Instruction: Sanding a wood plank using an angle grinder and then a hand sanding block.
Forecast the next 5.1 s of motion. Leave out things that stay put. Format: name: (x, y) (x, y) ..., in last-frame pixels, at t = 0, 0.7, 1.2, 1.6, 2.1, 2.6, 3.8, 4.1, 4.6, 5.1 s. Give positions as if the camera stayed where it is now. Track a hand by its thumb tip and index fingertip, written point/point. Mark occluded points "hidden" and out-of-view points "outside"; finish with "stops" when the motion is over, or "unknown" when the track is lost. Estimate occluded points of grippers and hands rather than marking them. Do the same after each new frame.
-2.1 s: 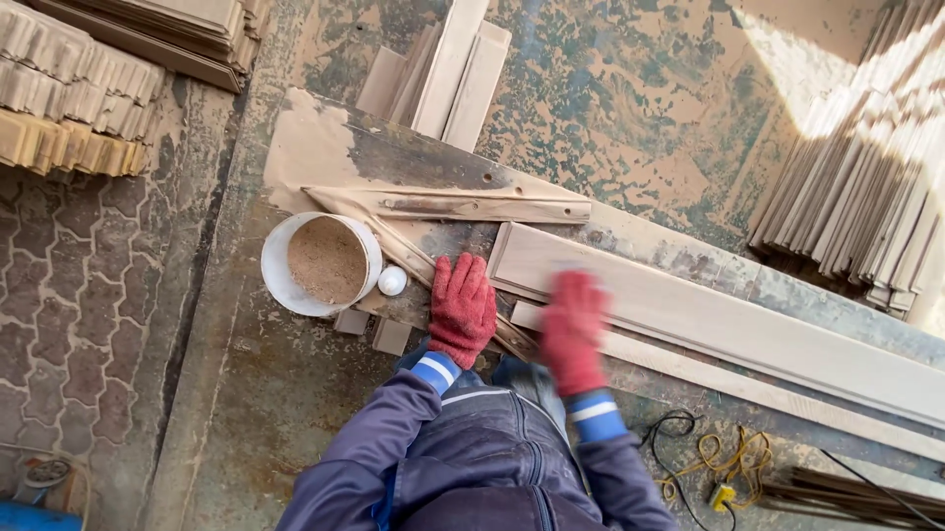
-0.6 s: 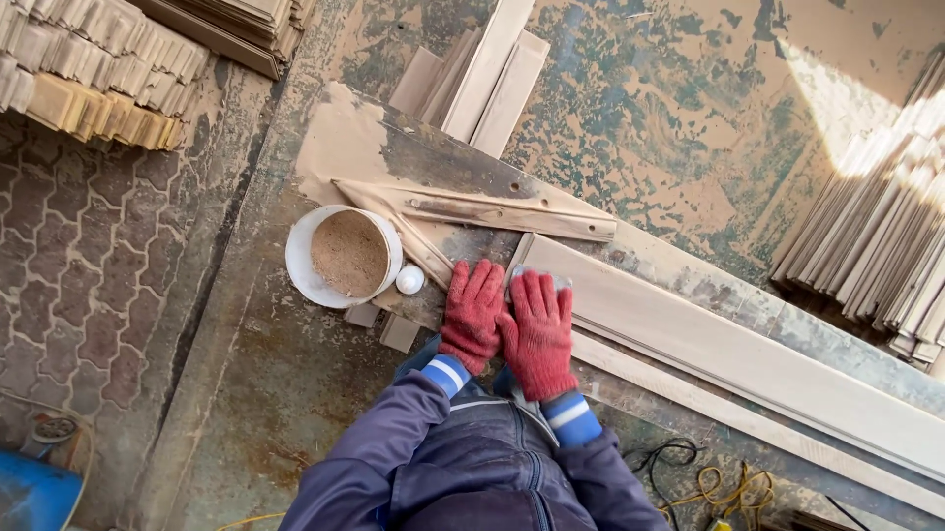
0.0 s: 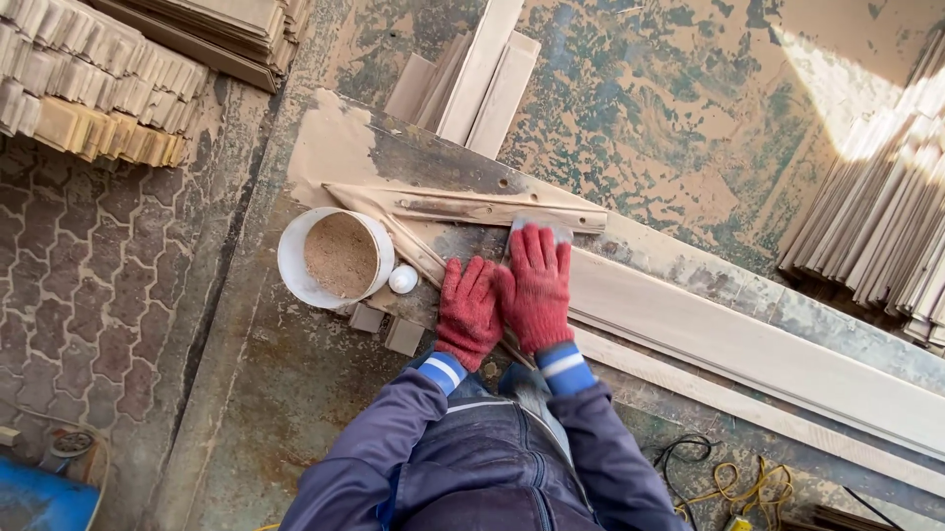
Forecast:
small gray sanding block: (540, 236) (739, 339) (638, 288) (587, 281) (576, 297) (601, 311) (714, 328) (596, 274) (693, 311) (846, 373)
left hand: (498, 297)/(500, 276) (500, 292)/(498, 276) (503, 295)/(499, 283) (498, 292)/(495, 279) (497, 291)/(494, 278) (498, 289)/(495, 276) (500, 288)/(498, 277) (505, 290)/(500, 279) (550, 292)/(545, 262) (628, 297)/(609, 258)
right hand: (494, 274)/(512, 243) (703, 326)/(738, 312) (600, 300)/(621, 268) (555, 305)/(584, 270) (531, 323)/(556, 286) (543, 335)/(570, 303) (662, 323)/(697, 308) (547, 303)/(578, 266) (649, 330)/(680, 304) (793, 363)/(823, 348)

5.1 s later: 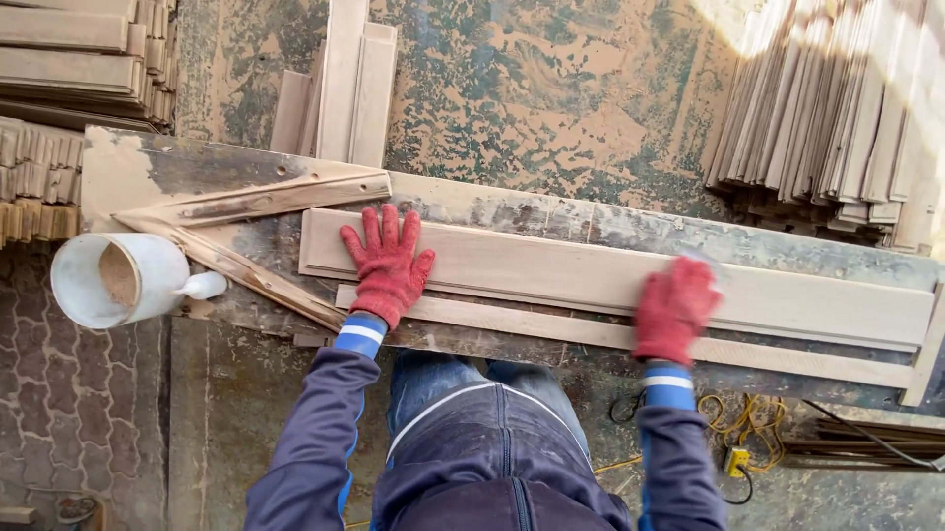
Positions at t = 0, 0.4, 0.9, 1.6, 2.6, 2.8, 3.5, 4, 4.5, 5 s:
small gray sanding block: (695, 273) (635, 281) (571, 275) (619, 280) (560, 278) (416, 256) (480, 259) (437, 260) (489, 269) (424, 244)
left hand: (433, 251)/(412, 217) (427, 254)/(412, 213) (416, 256)/(402, 211) (373, 278)/(363, 216) (372, 277)/(366, 214) (369, 274)/(367, 212) stops
right hand: (642, 276)/(671, 253) (589, 315)/(604, 280) (533, 317)/(543, 279) (572, 299)/(600, 271) (536, 288)/(536, 276) (411, 265)/(419, 261) (471, 271)/(472, 269) (438, 278)/(441, 268) (476, 280)/(474, 275) (427, 265)/(425, 264)

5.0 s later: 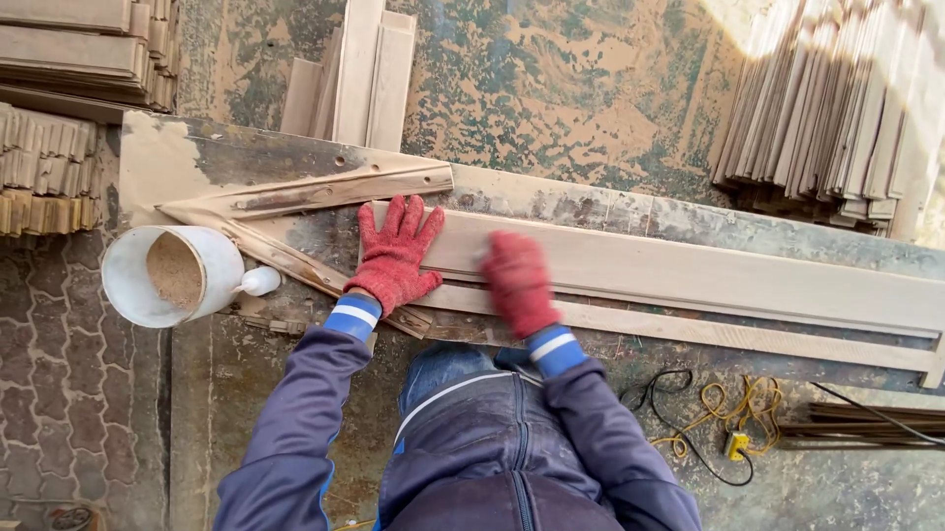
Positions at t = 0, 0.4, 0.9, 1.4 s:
small gray sanding block: (498, 246) (634, 248) (793, 283) (903, 287)
left hand: (435, 281)/(436, 216) (437, 280)/(438, 215) (454, 258)/(437, 211) (672, 274)/(642, 229)
right hand: (500, 267)/(499, 267) (595, 264)/(618, 247) (739, 282)/(783, 265) (846, 296)/(883, 273)

